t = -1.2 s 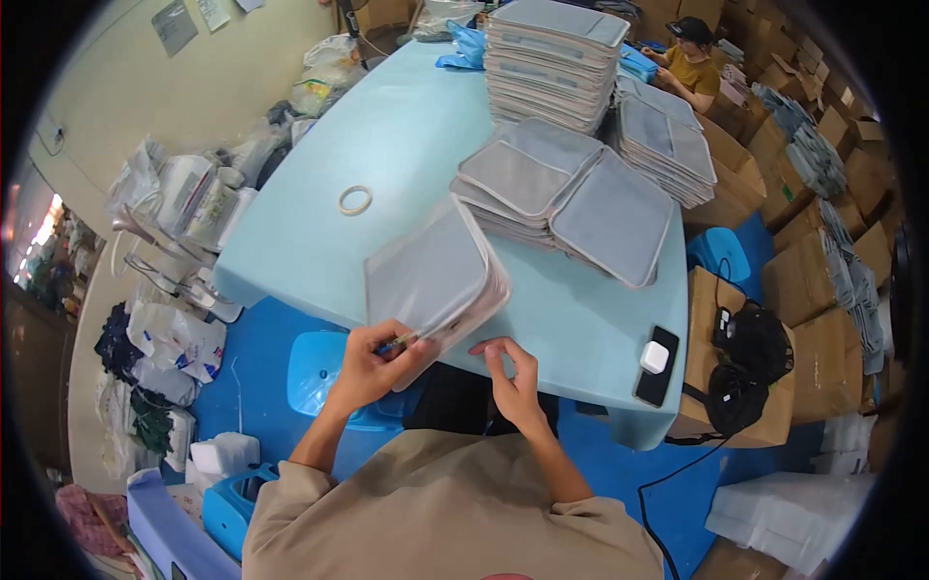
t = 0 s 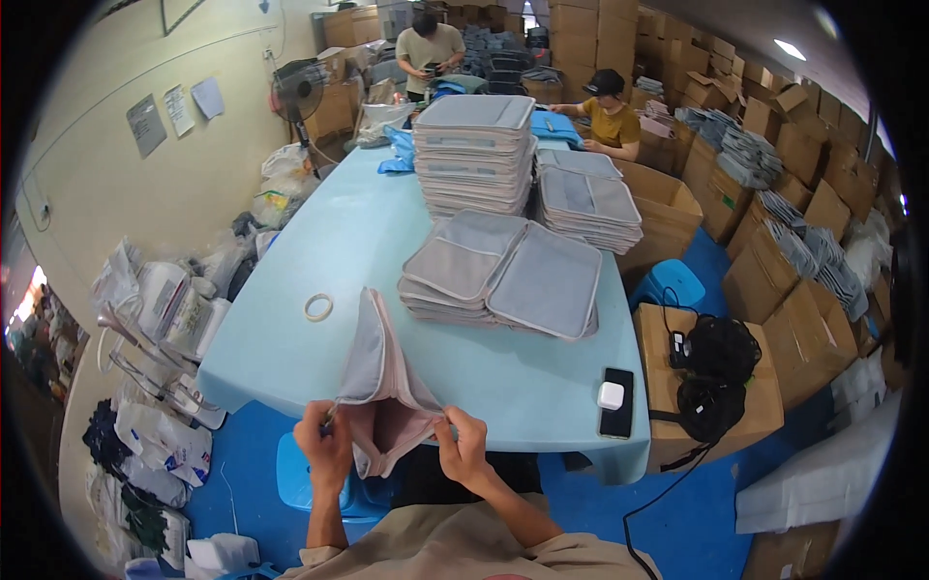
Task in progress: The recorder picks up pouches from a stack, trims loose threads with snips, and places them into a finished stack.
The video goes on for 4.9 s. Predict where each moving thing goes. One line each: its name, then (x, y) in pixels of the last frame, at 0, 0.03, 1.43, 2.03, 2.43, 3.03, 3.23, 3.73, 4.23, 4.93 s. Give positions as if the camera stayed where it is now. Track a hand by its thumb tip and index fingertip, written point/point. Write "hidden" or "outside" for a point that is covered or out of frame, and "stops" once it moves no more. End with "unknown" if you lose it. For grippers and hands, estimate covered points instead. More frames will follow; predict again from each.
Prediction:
grey zip pouch with pink lining: (382, 389) (383, 388) (381, 389) (390, 406) (358, 405) (302, 254) (460, 165) (517, 266) (508, 265) (489, 262)
small thread snips: (325, 425) (321, 421) (257, 419) hidden hidden (180, 315) (371, 268) (553, 309) (529, 302) (392, 321)
left hand: (340, 405)/(335, 412) (336, 403)/(331, 411) (251, 392)/(263, 387) (322, 437)/(330, 434) (281, 427)/(294, 416) (228, 280)/(222, 278) (383, 236)/(384, 215) (537, 318)/(537, 309) (543, 322)/(529, 304) (397, 322)/(398, 337)
right hand: (436, 416)/(442, 428) (437, 417)/(444, 428) (493, 456)/(481, 461) (541, 389)/(561, 388) (563, 327)/(570, 314) (561, 324)/(586, 308) (571, 326)/(596, 310) (569, 329)/(585, 317) (576, 328)/(595, 316) (513, 217)/(517, 206)

